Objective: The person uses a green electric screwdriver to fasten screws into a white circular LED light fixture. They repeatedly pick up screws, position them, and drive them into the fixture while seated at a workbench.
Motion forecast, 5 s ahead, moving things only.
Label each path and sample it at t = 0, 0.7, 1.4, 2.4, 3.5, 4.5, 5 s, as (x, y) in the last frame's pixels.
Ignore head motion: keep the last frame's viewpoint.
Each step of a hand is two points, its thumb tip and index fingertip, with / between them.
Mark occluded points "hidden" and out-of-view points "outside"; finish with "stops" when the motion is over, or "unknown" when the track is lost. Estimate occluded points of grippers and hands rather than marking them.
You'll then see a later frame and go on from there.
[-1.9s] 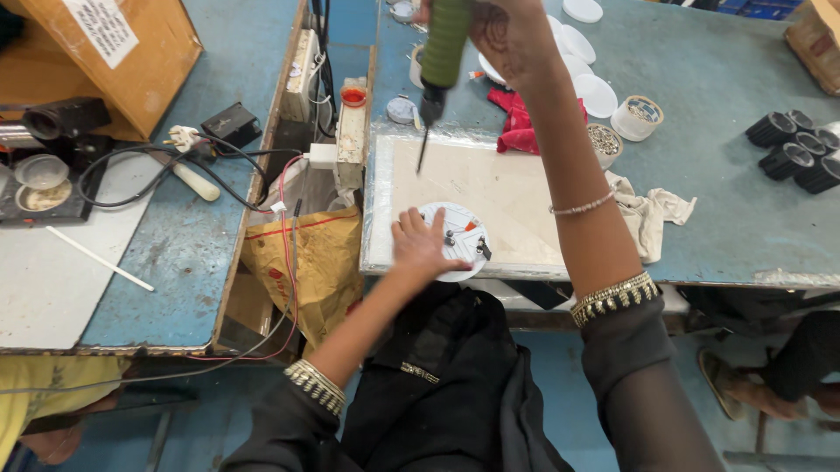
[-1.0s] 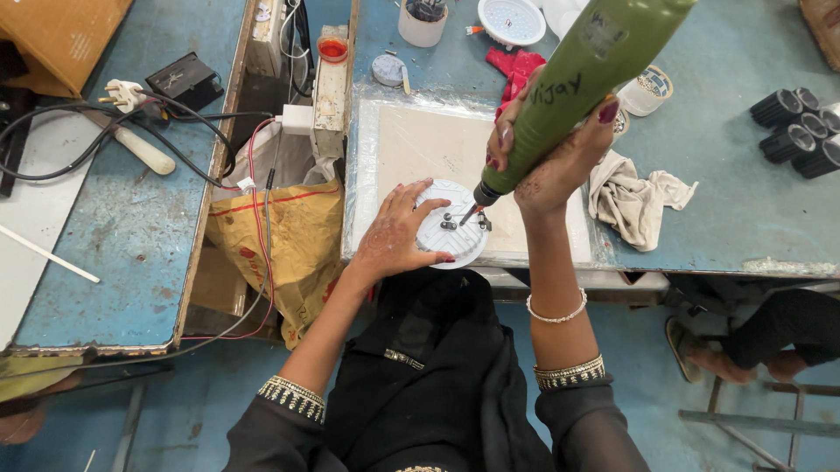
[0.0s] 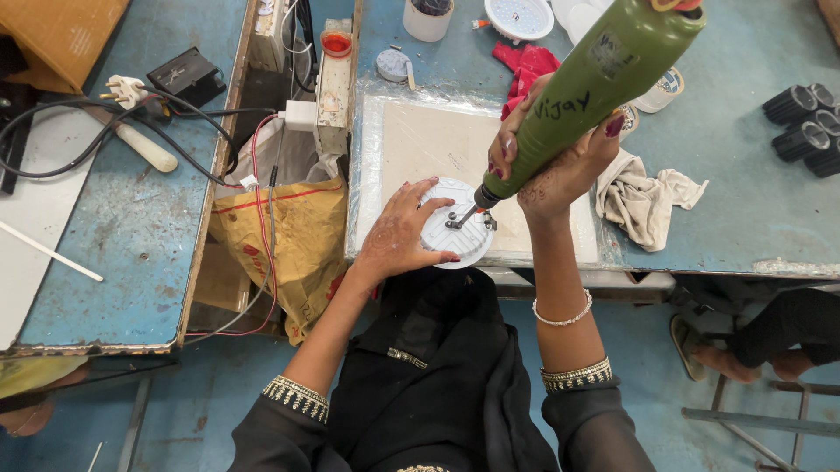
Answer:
green electric screwdriver: (575, 100) (571, 112) (567, 100) (576, 106) (569, 104) (556, 84) (556, 105)
left hand: (457, 259)/(451, 201) (455, 260)/(450, 200) (456, 262)/(448, 204) (459, 260)/(449, 202) (457, 260)/(448, 204) (425, 214)/(421, 205) (421, 200)/(413, 195)
right hand: (633, 124)/(531, 114) (626, 134)/(530, 118) (620, 121)/(525, 112) (626, 132)/(534, 110) (502, 125)/(516, 121) (591, 75)/(526, 51) (605, 104)/(518, 91)

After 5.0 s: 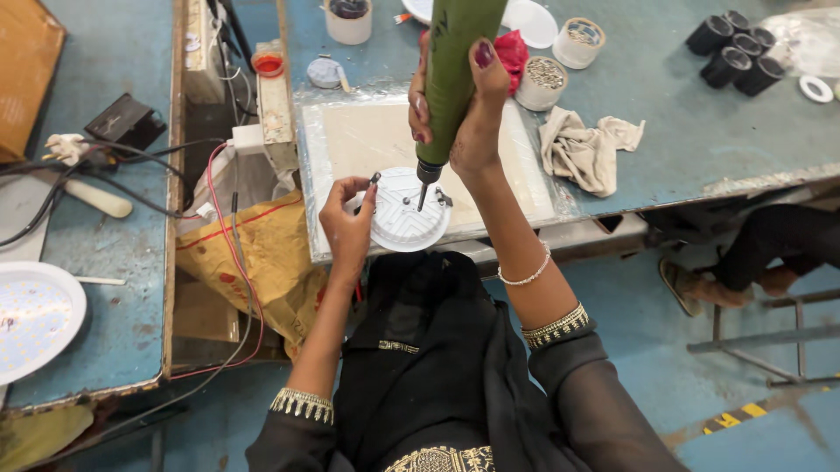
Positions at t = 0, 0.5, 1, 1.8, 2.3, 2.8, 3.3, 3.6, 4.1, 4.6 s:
green electric screwdriver: (453, 66) (440, 74) (446, 77) (444, 71) (473, 61) (472, 70) (455, 62) (430, 24) outside outside
left hand: (373, 188)/(366, 185) (379, 178)/(372, 174) (380, 178)/(371, 174) (379, 177)/(372, 174) (379, 178)/(372, 173) (380, 179)/(373, 175) (371, 181)/(365, 177) (368, 199)/(364, 190) (381, 229)/(378, 218) (389, 240)/(387, 230)
right hand: (490, 54)/(421, 61) (467, 75)/(410, 89) (474, 91)/(414, 102) (470, 88)/(408, 93) (508, 72)/(439, 76) (502, 79)/(438, 83) (490, 65)/(425, 74) outside (403, 216)/(402, 191) (415, 233)/(412, 226)

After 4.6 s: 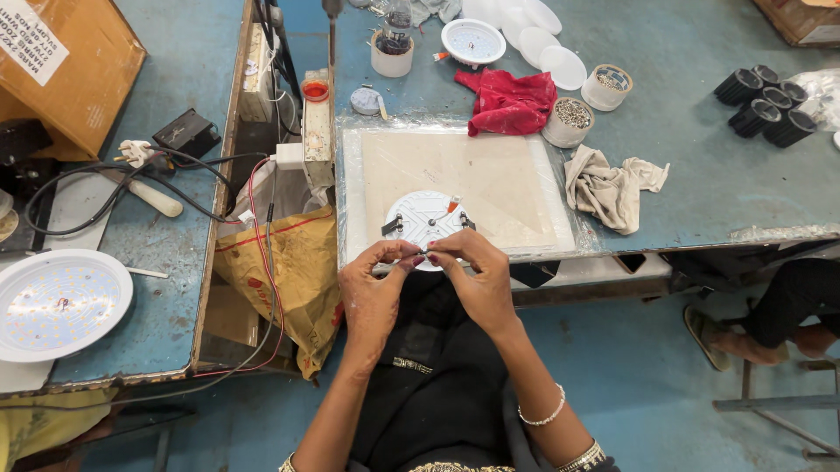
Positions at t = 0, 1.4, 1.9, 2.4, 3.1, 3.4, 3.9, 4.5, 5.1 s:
green electric screwdriver: (332, 13) (332, 13) (332, 13) (332, 13) (332, 13) (332, 13) (332, 13) (383, 79) (471, 74)
left hand: (412, 259)/(411, 250) (432, 266)/(438, 247) (433, 267)/(438, 249) (430, 240)/(429, 233) stops
right hand: (436, 254)/(434, 248) (442, 234)/(439, 226) (447, 236)/(440, 232) (444, 237)/(440, 233) (449, 235)/(440, 231) (447, 236)/(440, 233) (443, 236)/(438, 233) (429, 72)/(424, 71) (527, 67)/(467, 83)

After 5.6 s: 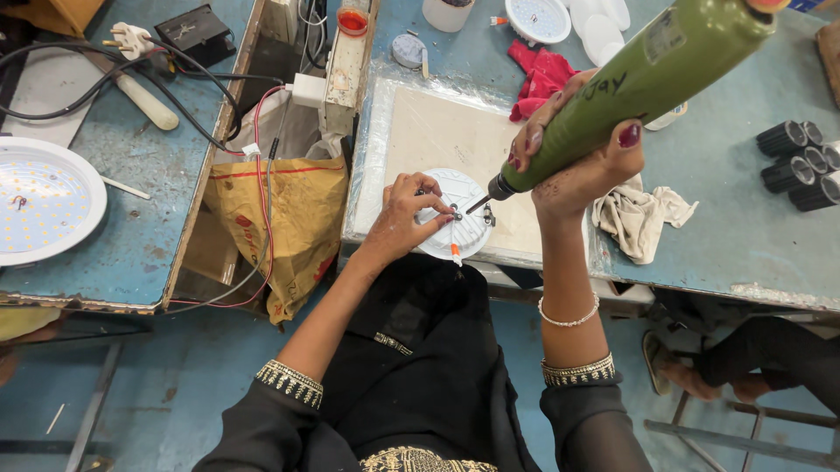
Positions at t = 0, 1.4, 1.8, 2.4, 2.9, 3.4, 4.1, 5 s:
green electric screwdriver: (617, 100) (604, 104) (600, 103) (611, 121) (602, 119) (610, 104) (583, 91) (639, 78)
left hand: (450, 223)/(447, 216) (450, 225)/(449, 217) (447, 228)/(447, 216) (436, 189)/(443, 170) (426, 185)/(446, 169) (433, 182)/(447, 170) (431, 262)/(409, 244) (439, 228)/(432, 202)
right hand: (645, 124)/(569, 107) (629, 128)/(556, 110) (635, 128)/(553, 113) (558, 153)/(548, 125) (531, 144)/(543, 122) (528, 121)/(550, 105) (540, 97)/(549, 86) (686, 9)/(680, 8)

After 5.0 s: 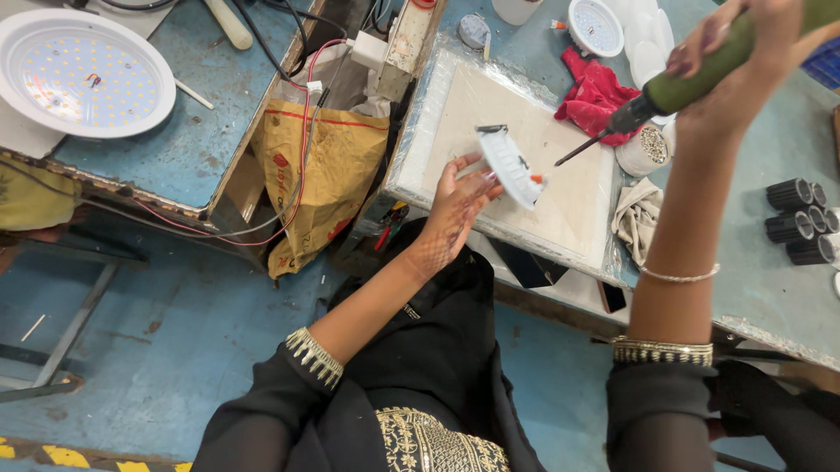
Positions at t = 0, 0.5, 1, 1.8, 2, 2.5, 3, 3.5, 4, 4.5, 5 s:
green electric screwdriver: (709, 68) (721, 42) (718, 9) outside outside outside outside outside outside outside outside
small white round LED fixture with clips: (509, 167) (486, 181) stops
left hand: (484, 177)/(476, 159) (465, 169)/(452, 154) (479, 154)/(488, 142) stops
right hand: (773, 7)/(762, 11) (645, 80)/(659, 68) (630, 83)/(644, 74) (666, 87)/(648, 77) (720, 102)/(646, 75) (715, 107)/(636, 75) (712, 111)/(634, 80) (682, 101)/(634, 90) (722, 108)/(628, 96) (715, 129)/(628, 97) (704, 108)/(625, 88)

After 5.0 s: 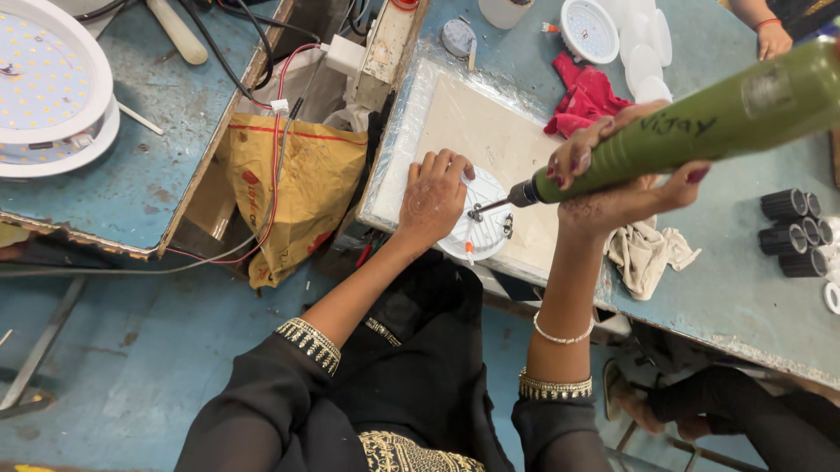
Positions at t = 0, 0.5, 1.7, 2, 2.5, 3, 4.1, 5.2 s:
green electric screwdriver: (676, 134) (712, 169) outside (763, 84) stops
small white round LED fixture with clips: (470, 214) (472, 211) (532, 231) (555, 257) (538, 351) (549, 325) (620, 36) (613, 13)
large white round LED panel: (31, 71) (31, 71) (31, 71) (31, 71) (31, 71) (31, 71) (31, 71) outside
left hand: (462, 185)/(467, 175) (463, 176)/(466, 169) (530, 208)/(527, 196) (553, 228)/(553, 215) (631, 354)/(625, 321) (514, 254)/(518, 247) (443, 196)/(436, 194) (26, 123)/outside
right hand: (708, 173)/(619, 139) (708, 169)/(618, 132) (806, 151)/(752, 109) (572, 256)/(583, 216) (541, 282)/(551, 267) (538, 279)/(537, 265) (616, 42)/(623, 45) (641, 283)/(628, 261)

